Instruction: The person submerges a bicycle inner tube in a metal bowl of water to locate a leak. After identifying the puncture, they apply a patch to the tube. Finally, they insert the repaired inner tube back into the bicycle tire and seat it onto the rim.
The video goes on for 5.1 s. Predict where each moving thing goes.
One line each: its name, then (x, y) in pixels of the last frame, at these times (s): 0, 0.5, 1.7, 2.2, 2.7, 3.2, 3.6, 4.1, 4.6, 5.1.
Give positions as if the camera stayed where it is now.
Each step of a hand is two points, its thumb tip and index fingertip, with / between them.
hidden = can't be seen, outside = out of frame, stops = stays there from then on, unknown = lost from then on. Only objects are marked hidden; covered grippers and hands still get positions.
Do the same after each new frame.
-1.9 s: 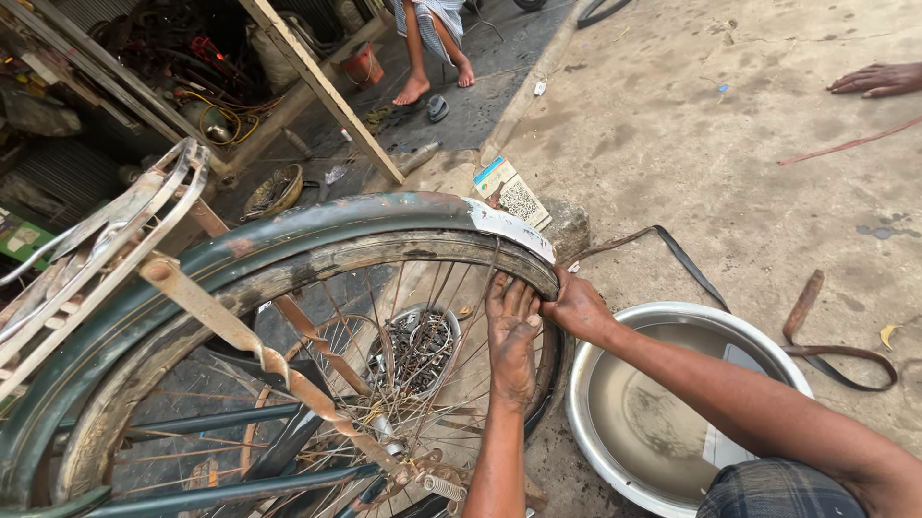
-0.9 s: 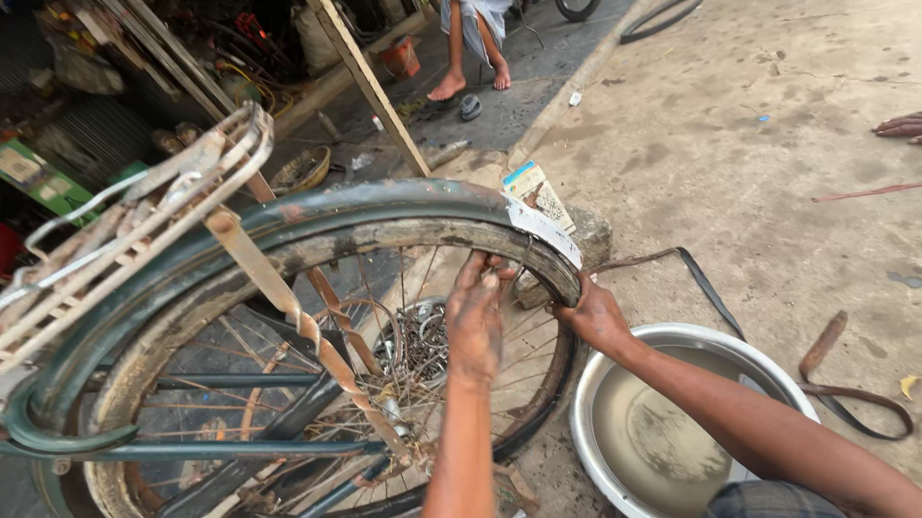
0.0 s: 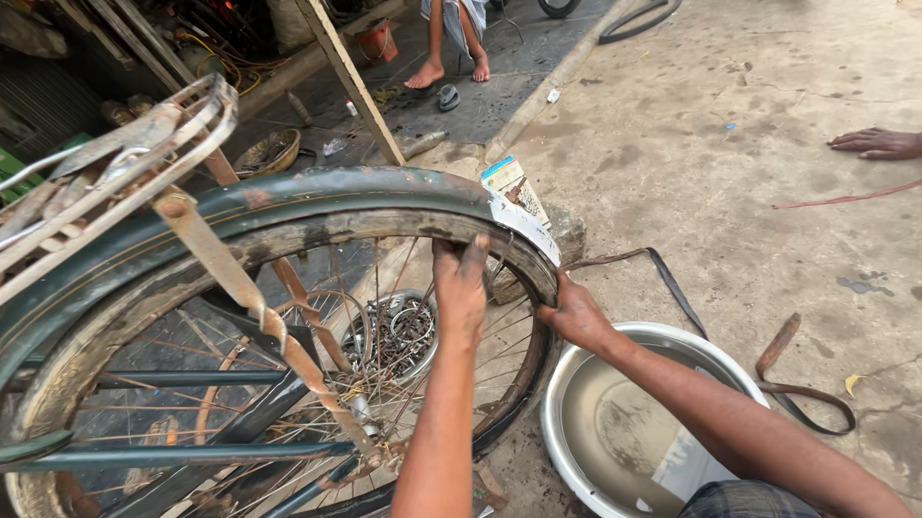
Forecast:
bicycle rear wheel with worn tire: (334, 388) (330, 398) (344, 394) (366, 400) (366, 411) (385, 353) (367, 377) (371, 400) (367, 378) (376, 382)
black rubber inner tube: (268, 409) (268, 409) (268, 409) (268, 409) (479, 447) (496, 430) (492, 419) (482, 444) (467, 448) (479, 433)
left hand: (484, 232)/(464, 208) (486, 215)/(468, 213) (566, 289)/(550, 255) (565, 373)/(535, 340) (561, 419)/(541, 390) (562, 390)/(541, 366) (567, 406)/(550, 375) (558, 451)/(530, 420) (573, 441)/(542, 409) (579, 405)/(543, 384)
right hand: (542, 311)/(552, 277) (539, 315)/(533, 292) (557, 290)/(556, 269) (548, 315)/(551, 299) (539, 382)/(567, 358) (543, 344)/(553, 319) (552, 338)/(568, 302) (566, 331)/(576, 296) (569, 322)/(581, 297) (574, 326)/(585, 301)

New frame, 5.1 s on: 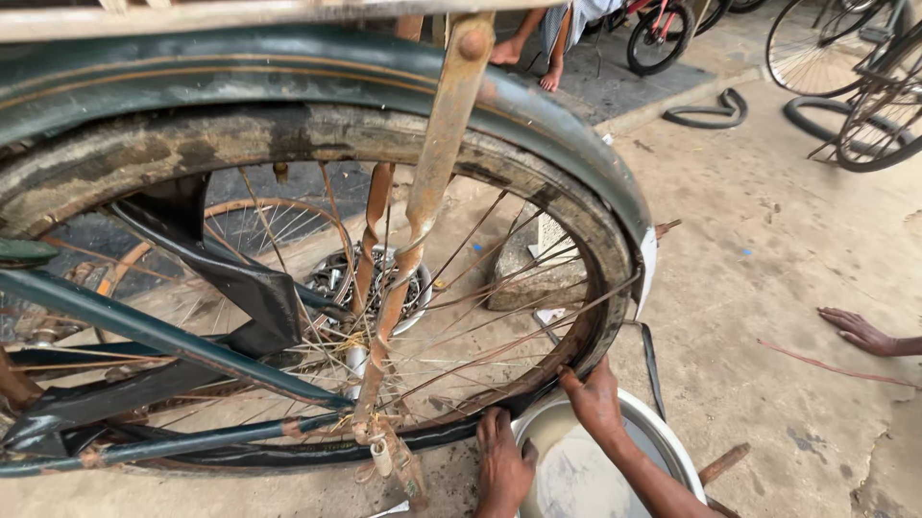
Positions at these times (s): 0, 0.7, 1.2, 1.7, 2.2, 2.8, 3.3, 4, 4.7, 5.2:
bicycle rear wheel with worn tire: (339, 331) (342, 334) (337, 335) (337, 338) (383, 302) (388, 302) (376, 321) (372, 341) (363, 358) (358, 353)
black rubber inner tube: (432, 435) (445, 436) (432, 439) (260, 333) (260, 333) (260, 333) (197, 387) (170, 497) (240, 414) (213, 435)
left hand: (530, 446)/(503, 409) (574, 460)/(536, 402) (547, 443)/(537, 397) (590, 376)/(595, 347) (337, 456)/(327, 413) (180, 391)/(120, 348) (138, 433)/(126, 418) (257, 507)/(207, 487) (564, 443)/(538, 397) (552, 437)/(547, 396)
right hand: (564, 371)/(583, 352) (567, 374)/(583, 348) (563, 375)/(582, 350) (569, 369)/(579, 345) (539, 368)/(560, 345) (580, 324)/(589, 310) (582, 335)/(589, 323) (587, 339)/(599, 343) (584, 351)/(601, 331) (586, 357)/(599, 330)

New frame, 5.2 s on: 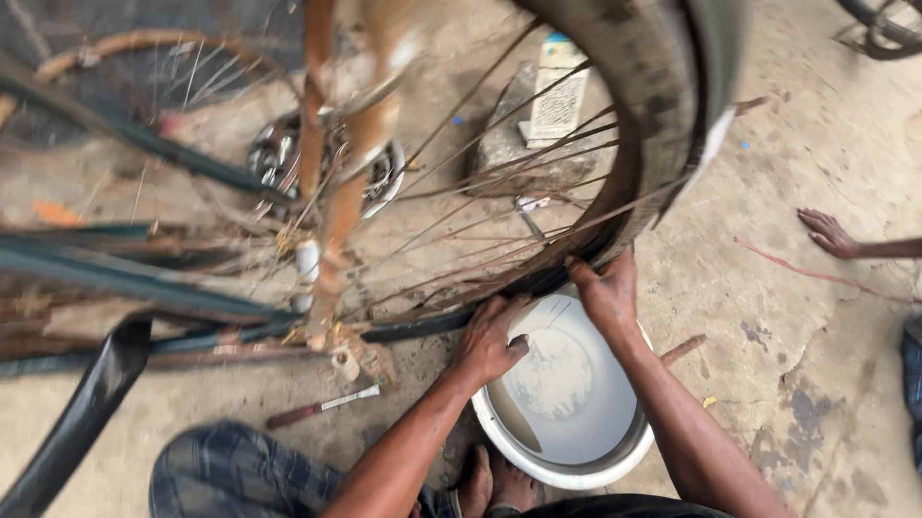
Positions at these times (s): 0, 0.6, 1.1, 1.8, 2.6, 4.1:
bicycle rear wheel with worn tire: (310, 245) (301, 222) (295, 213) (305, 198) (311, 210) (350, 176)
black rubber inner tube: (144, 331) (407, 327) (409, 317) (445, 306) (426, 315) (453, 312)
left hand: (523, 336)/(522, 295) (530, 332)/(517, 290) (526, 332)/(523, 284) (456, 340)/(456, 303) (548, 336)/(527, 283) (539, 340)/(501, 287)
right hand: (573, 261)/(591, 231) (557, 271)/(594, 232) (552, 263)/(590, 231) (534, 260)/(576, 235) (560, 238)/(580, 208) (544, 241)/(581, 214)

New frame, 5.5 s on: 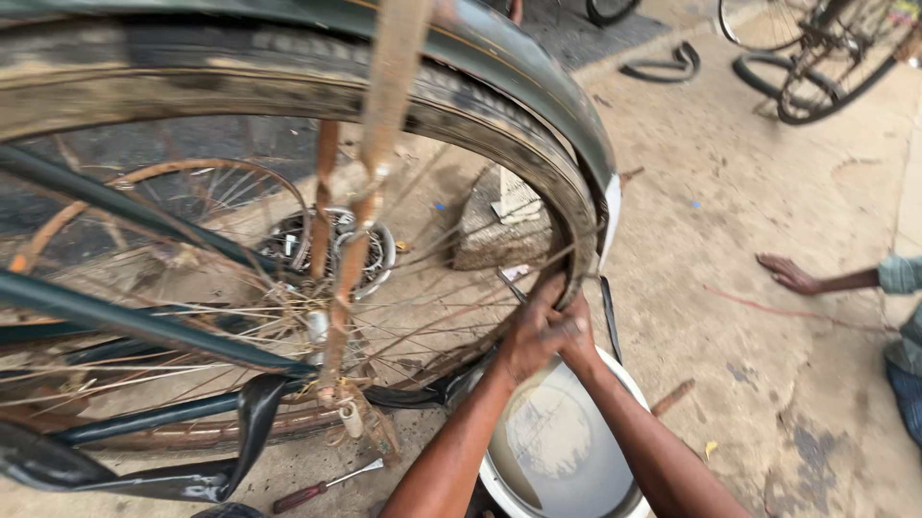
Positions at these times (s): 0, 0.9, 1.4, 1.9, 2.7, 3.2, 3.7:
bicycle rear wheel with worn tire: (303, 302) (320, 322) (320, 311) (312, 325) (301, 308) (273, 288) (284, 269)
black rubber inner tube: (267, 396) (239, 400) (206, 375) (188, 387) (181, 370) (199, 369) (213, 342)
left hand: (584, 322)/(578, 269) (527, 409)/(490, 364) (477, 406)/(467, 377) (488, 406)/(467, 378) (484, 392)/(480, 383) (506, 372)/(500, 354) (497, 435)/(493, 404)
right hand: (536, 300)/(546, 275) (532, 307)/(538, 305) (514, 331)/(521, 341) (513, 332)/(517, 335) (511, 331)/(515, 340) (498, 333)/(497, 334) (508, 331)/(510, 321)

